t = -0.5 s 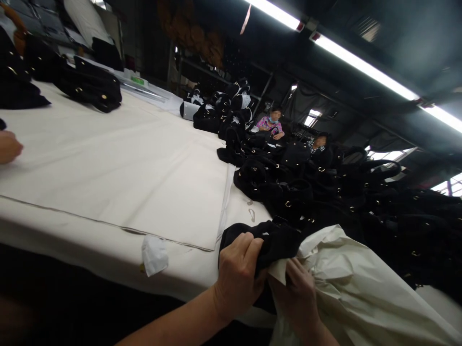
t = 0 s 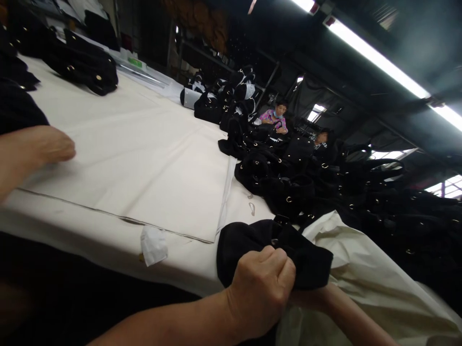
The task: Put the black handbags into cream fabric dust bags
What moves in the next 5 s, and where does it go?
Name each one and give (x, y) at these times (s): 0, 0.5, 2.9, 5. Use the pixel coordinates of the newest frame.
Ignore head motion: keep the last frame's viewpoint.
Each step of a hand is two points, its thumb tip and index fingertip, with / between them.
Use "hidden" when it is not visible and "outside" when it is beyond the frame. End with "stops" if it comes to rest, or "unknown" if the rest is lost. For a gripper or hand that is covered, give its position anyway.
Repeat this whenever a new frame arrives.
black handbag with gold rings: (274, 252) (265, 247) (255, 243) (283, 318)
large cream sheet: (354, 289) (348, 290) (354, 304) (281, 208)
left hand: (286, 267)/(288, 272) (256, 228)/(255, 213) (251, 210)/(244, 213) (260, 230)/(254, 219)

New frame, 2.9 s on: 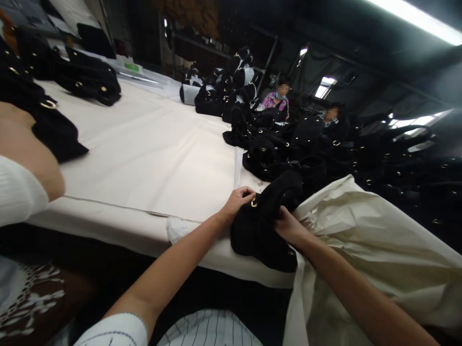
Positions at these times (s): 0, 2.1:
black handbag with gold rings: (267, 223) (298, 281)
large cream sheet: (365, 264) (288, 187)
left hand: (261, 194)/(255, 198) (270, 208)/(264, 200)
right hand: (262, 219)/(254, 209) (331, 207)/(332, 197)

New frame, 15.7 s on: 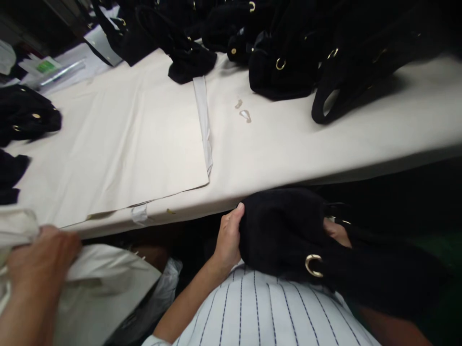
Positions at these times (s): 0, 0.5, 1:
black handbag with gold rings: (296, 240) (328, 243) (251, 137)
left hand: (243, 204)/(253, 203) (230, 176)/(244, 175) (200, 127)/(203, 121)

